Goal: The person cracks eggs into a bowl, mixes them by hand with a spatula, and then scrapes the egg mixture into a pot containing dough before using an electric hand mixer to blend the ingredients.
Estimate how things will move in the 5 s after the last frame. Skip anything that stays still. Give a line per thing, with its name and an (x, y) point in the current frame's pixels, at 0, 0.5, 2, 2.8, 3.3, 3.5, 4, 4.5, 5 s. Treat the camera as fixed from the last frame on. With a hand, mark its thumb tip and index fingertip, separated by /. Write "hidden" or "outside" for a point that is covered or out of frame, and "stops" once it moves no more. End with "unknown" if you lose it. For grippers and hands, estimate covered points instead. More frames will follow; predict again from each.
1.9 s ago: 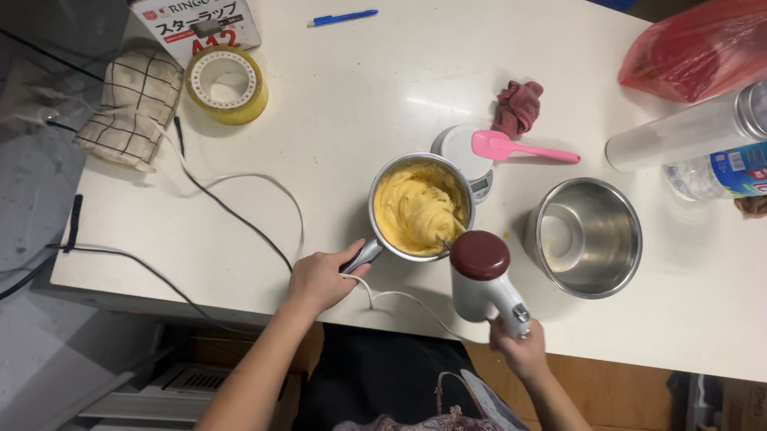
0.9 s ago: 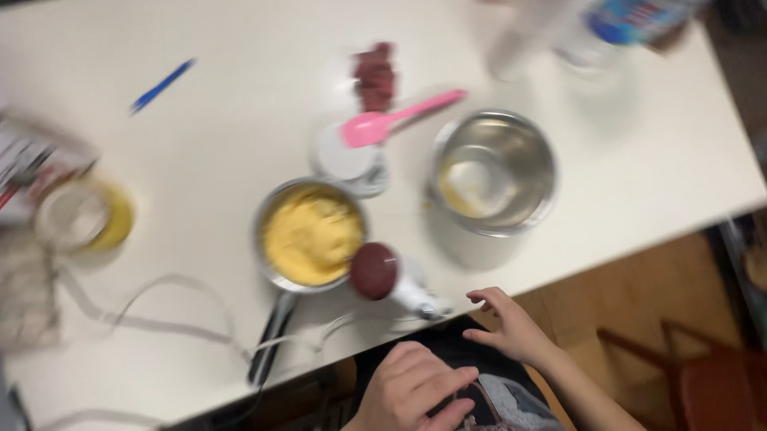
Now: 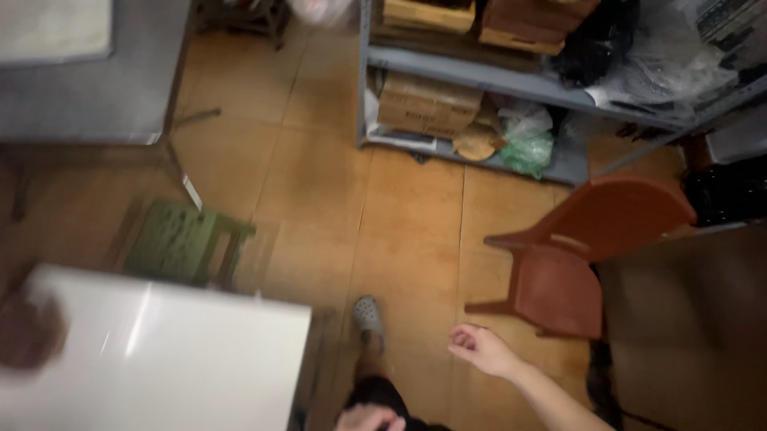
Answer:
black plastic egg tray: hidden (435, 205) (489, 278) (508, 308) (589, 353) (595, 372) (540, 304) (588, 280) outside
brown egg: hidden hidden (456, 233) (483, 241) (591, 289) (600, 318) (512, 233) (556, 217) (606, 239)
brown egg: hidden hidden (478, 212) (525, 227) (651, 277) (656, 303) (566, 222) (596, 202) outside
left hand: (404, 418)/(398, 413) (424, 418)/(419, 408) (460, 374)/(451, 343) (468, 311)/(459, 293) (502, 385)/(509, 372) (520, 398)/(523, 379) (439, 377)/(429, 346) (463, 340)/(454, 318) (500, 300)/(491, 281)
right hand: (450, 348)/(452, 337) (457, 309)/(467, 296) (525, 266)/(551, 267) (531, 326)/(525, 313) (589, 376)/(579, 363) (605, 384)/(591, 373) (570, 314)/(560, 310) (636, 284)/(658, 287) (604, 256)/(610, 225)

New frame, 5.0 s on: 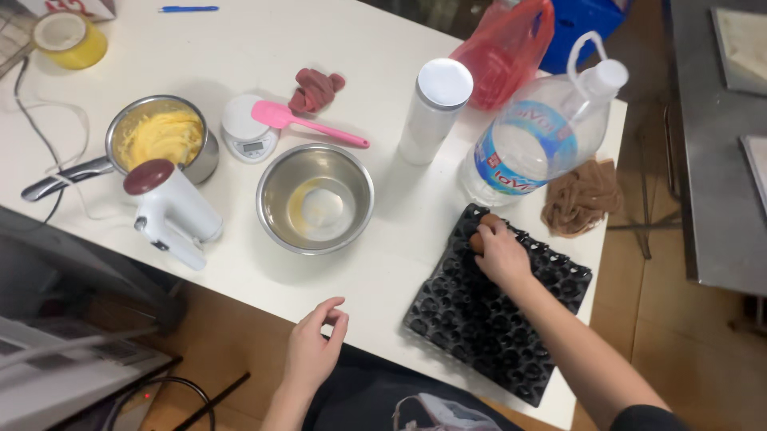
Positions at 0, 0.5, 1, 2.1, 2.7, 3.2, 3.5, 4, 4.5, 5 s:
steel mixing bowl: (315, 199) (315, 199) (383, 237) (411, 266) stops
brown egg: (478, 243) (522, 215) (461, 248) (442, 257) (438, 265) (454, 264) (453, 262) (451, 273) (493, 240) (481, 246)
left hand: (343, 319)/(339, 300) (335, 294)/(332, 282) (344, 271)/(315, 244) (439, 268)/(449, 240) (421, 266)/(429, 251) (420, 254)/(425, 241) (416, 255)/(424, 241) (450, 268)/(443, 246) (417, 264)/(409, 242) (379, 331)/(367, 316)
right hand: (477, 260)/(480, 228) (515, 233)/(528, 209) (454, 257)/(464, 234) (441, 270)/(432, 247) (443, 280)/(432, 248) (450, 280)/(448, 245) (447, 276)/(454, 245) (452, 290)/(458, 259) (484, 249)/(499, 229) (480, 256)/(487, 238)

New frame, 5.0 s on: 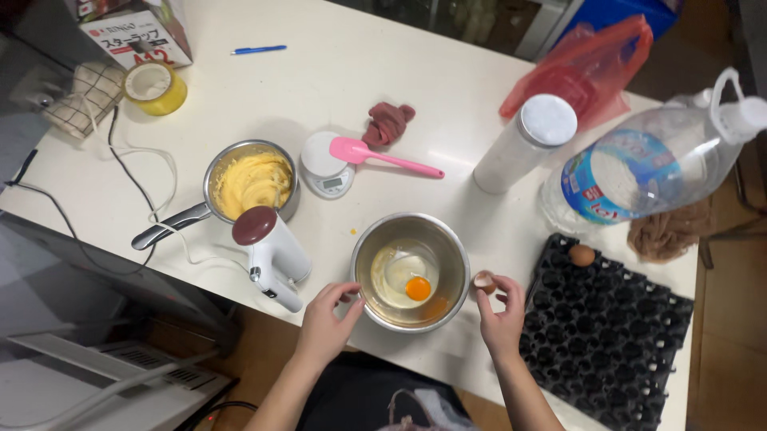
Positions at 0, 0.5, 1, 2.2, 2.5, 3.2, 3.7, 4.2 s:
pink spatula: (380, 157) (380, 157) (390, 144) (437, 289) (443, 271) (441, 281) (426, 271) (439, 266)
left hand: (362, 300)/(358, 285) (344, 293)/(338, 292) (327, 306)/(330, 301) (368, 269)/(355, 249) (366, 272)/(351, 252) (366, 266)/(352, 247) stops
right hand: (480, 291)/(493, 277) (431, 224)/(432, 218) (423, 169)/(424, 160) (474, 299)/(454, 299) (477, 287)/(452, 276) (480, 294)/(457, 288) (452, 284)/(445, 280) (482, 284)/(448, 272)

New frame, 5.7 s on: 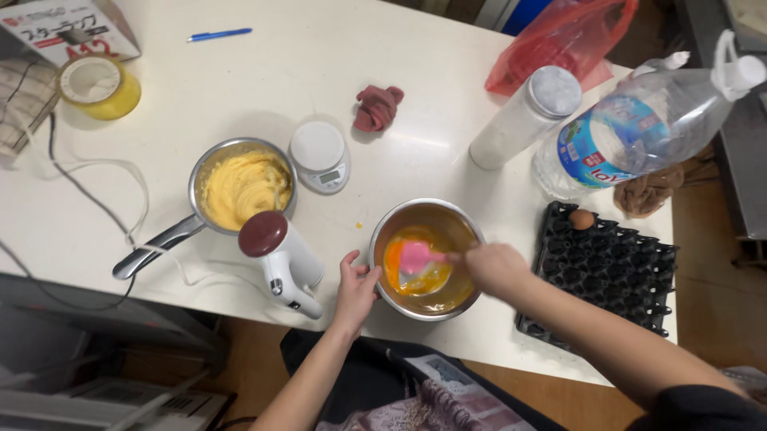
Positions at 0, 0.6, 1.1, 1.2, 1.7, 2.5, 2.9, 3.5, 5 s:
pink spatula: (443, 257) (452, 282) (442, 271) (460, 260) (458, 284) (444, 276) (467, 272) (446, 277) (453, 257)
left hand: (378, 270)/(358, 252) (376, 269)/(358, 252) (379, 268)/(361, 251) (376, 269)/(360, 255) (376, 268)/(360, 254) (376, 265)/(363, 252) (373, 266)/(359, 252) (362, 258)/(362, 252) (357, 259)/(363, 256)
right hand: (476, 264)/(468, 259) (483, 284)/(452, 280) (478, 277)/(449, 270) (502, 274)/(465, 261) (494, 286)/(459, 284) (474, 282)/(453, 280) (499, 278)/(461, 272) (475, 286)/(446, 280) (478, 276)/(472, 266)

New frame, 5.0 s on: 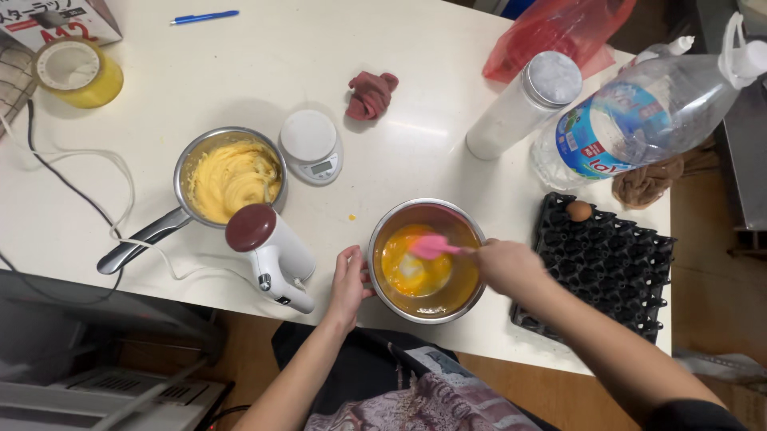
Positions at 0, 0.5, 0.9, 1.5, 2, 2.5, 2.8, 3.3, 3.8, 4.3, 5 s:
pink spatula: (455, 249) (463, 254) (455, 256) (451, 267) (448, 261) (449, 255) (468, 240) (477, 243) (476, 241) (471, 255) (474, 250)
right hand: (481, 268)/(474, 258) (497, 263)/(459, 255) (490, 269)/(461, 258) (466, 267)/(474, 269) (480, 265)/(484, 266) (488, 263)/(482, 261) (486, 246)/(461, 244) (495, 248)/(483, 251) (486, 246)/(492, 249) (473, 263)/(476, 262) (486, 253)/(491, 255)

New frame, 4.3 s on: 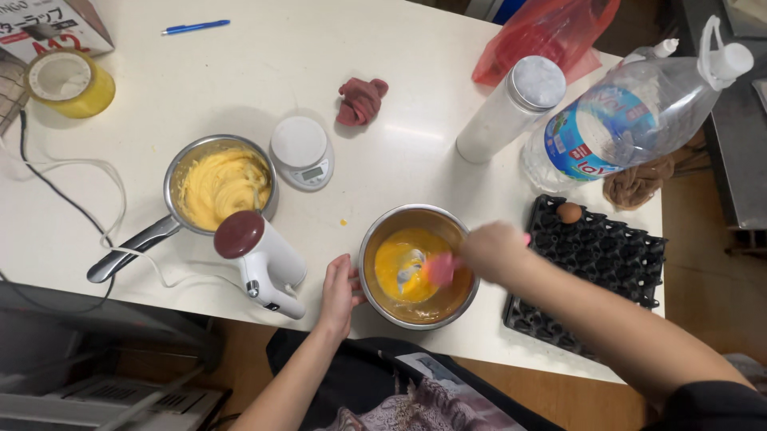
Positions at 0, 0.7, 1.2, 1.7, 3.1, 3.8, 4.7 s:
steel mixing bowl: (419, 267) (422, 267) (420, 268) (420, 265) (423, 266) (417, 270) (137, 126)
pink spatula: (464, 260) (467, 255) (463, 246) (463, 248) (473, 280) (449, 257) (186, 87)
left hand: (346, 262)/(352, 259) (346, 263)/(353, 258) (345, 264)/(351, 260) (345, 266)/(351, 260) (347, 263)/(357, 257) (338, 245)/(362, 252) (41, 102)/(62, 150)
right hand: (466, 268)/(469, 267) (479, 258)/(484, 259) (462, 254)/(477, 254) (471, 253)/(477, 254) (519, 305)/(500, 289) (493, 293)/(484, 276) (249, 118)/(245, 105)

